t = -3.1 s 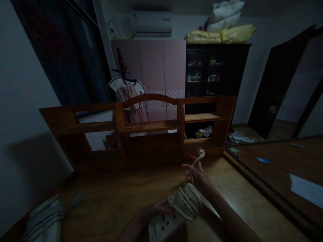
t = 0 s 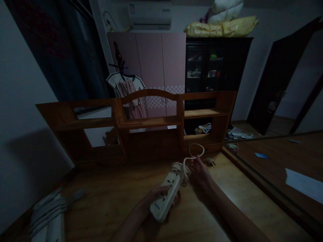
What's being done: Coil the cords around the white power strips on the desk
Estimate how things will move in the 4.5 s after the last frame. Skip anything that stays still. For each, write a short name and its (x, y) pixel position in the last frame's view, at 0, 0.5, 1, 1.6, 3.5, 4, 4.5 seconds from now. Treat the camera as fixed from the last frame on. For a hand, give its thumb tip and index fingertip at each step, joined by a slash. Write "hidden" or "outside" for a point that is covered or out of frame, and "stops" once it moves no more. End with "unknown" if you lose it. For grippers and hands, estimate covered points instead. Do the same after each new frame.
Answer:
white power strip with cord: (168, 193) (166, 188) (163, 183) (166, 185) (165, 185) (163, 181) (165, 184)
right hand: (197, 157)/(193, 159) (182, 171)/(176, 172) (184, 167)/(178, 171) (181, 169)/(180, 174) (184, 168)/(179, 167) (181, 179)/(176, 171) (182, 171)/(179, 170)

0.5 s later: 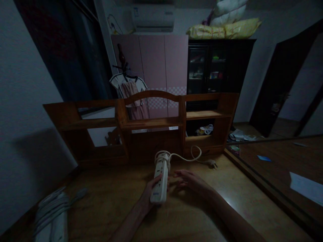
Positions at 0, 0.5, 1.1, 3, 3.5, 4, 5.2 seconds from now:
white power strip with cord: (167, 189) (165, 184) (167, 186) (167, 186) (165, 182) (166, 185) (147, 174)
right hand: (183, 172)/(178, 173) (186, 168)/(180, 173) (183, 171)/(181, 175) (186, 169)/(181, 168) (182, 180)/(177, 172) (183, 173)/(180, 171) (196, 160)/(193, 161)

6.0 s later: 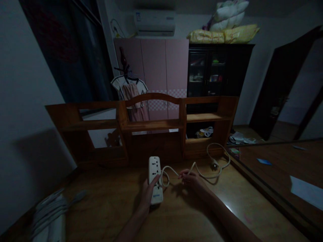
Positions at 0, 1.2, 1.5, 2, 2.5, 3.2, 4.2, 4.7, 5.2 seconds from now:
white power strip with cord: (155, 180) (156, 180) (156, 180) (156, 180) (156, 180) (156, 180) (163, 189) (162, 187) (154, 183)
left hand: (160, 176)/(158, 176) (159, 176)/(158, 177) (159, 176)/(157, 177) (158, 176)/(157, 177) (159, 176)/(157, 177) (159, 176)/(157, 177) (160, 182)/(169, 186) (157, 177)/(170, 182) (151, 176)/(163, 174)
right hand: (184, 176)/(182, 175) (184, 178)/(179, 174) (183, 175)/(181, 165) (185, 172)/(183, 179) (182, 177)/(182, 188) (182, 178)/(182, 188) (183, 178)/(176, 170) (184, 181)/(184, 181) (201, 192)/(198, 193)

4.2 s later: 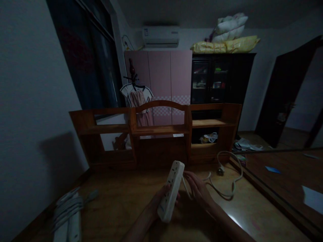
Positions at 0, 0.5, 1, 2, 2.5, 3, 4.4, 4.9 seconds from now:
white power strip with cord: (171, 191) (170, 188) (163, 184) (175, 205) (172, 219) (173, 214) (172, 223) (173, 211)
left hand: (168, 184)/(176, 188) (165, 179)/(177, 184) (159, 178)/(170, 177) (172, 190)/(183, 211) unknown
right hand: (190, 180)/(183, 173) (191, 183)/(190, 183) (208, 191)/(206, 192) (204, 199)/(195, 198) (193, 199)/(187, 193) (216, 176)/(215, 180) (187, 185)/(184, 184) (185, 187)/(183, 186)

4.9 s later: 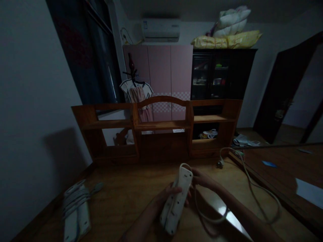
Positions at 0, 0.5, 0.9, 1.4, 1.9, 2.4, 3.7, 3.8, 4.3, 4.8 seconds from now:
white power strip with cord: (177, 200) (176, 192) (171, 191) (172, 185) (167, 181) (181, 172) (168, 181) (167, 181) (167, 180) (174, 185)
left hand: (181, 191)/(187, 188) (176, 177)/(184, 182) (174, 176)/(182, 181) (174, 172)/(178, 176) (169, 168)/(161, 159) (187, 180)/(180, 162) (169, 168)/(164, 163) (169, 168)/(162, 163) (169, 168)/(166, 163) (177, 173)/(175, 167)

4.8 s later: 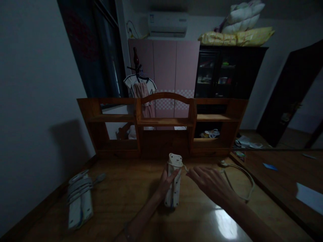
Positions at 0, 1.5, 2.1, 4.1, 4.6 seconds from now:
white power strip with cord: (174, 180) (176, 182) (172, 179) (185, 179) (184, 173)
left hand: (177, 169)/(175, 163) (177, 170)/(179, 168) (169, 162)/(176, 167) (187, 186)/(185, 174) (185, 183)/(181, 170)
right hand: (196, 178)/(191, 177) (179, 163)/(179, 165) (183, 165)/(181, 165) (175, 173)/(176, 170) (181, 162)/(179, 160)

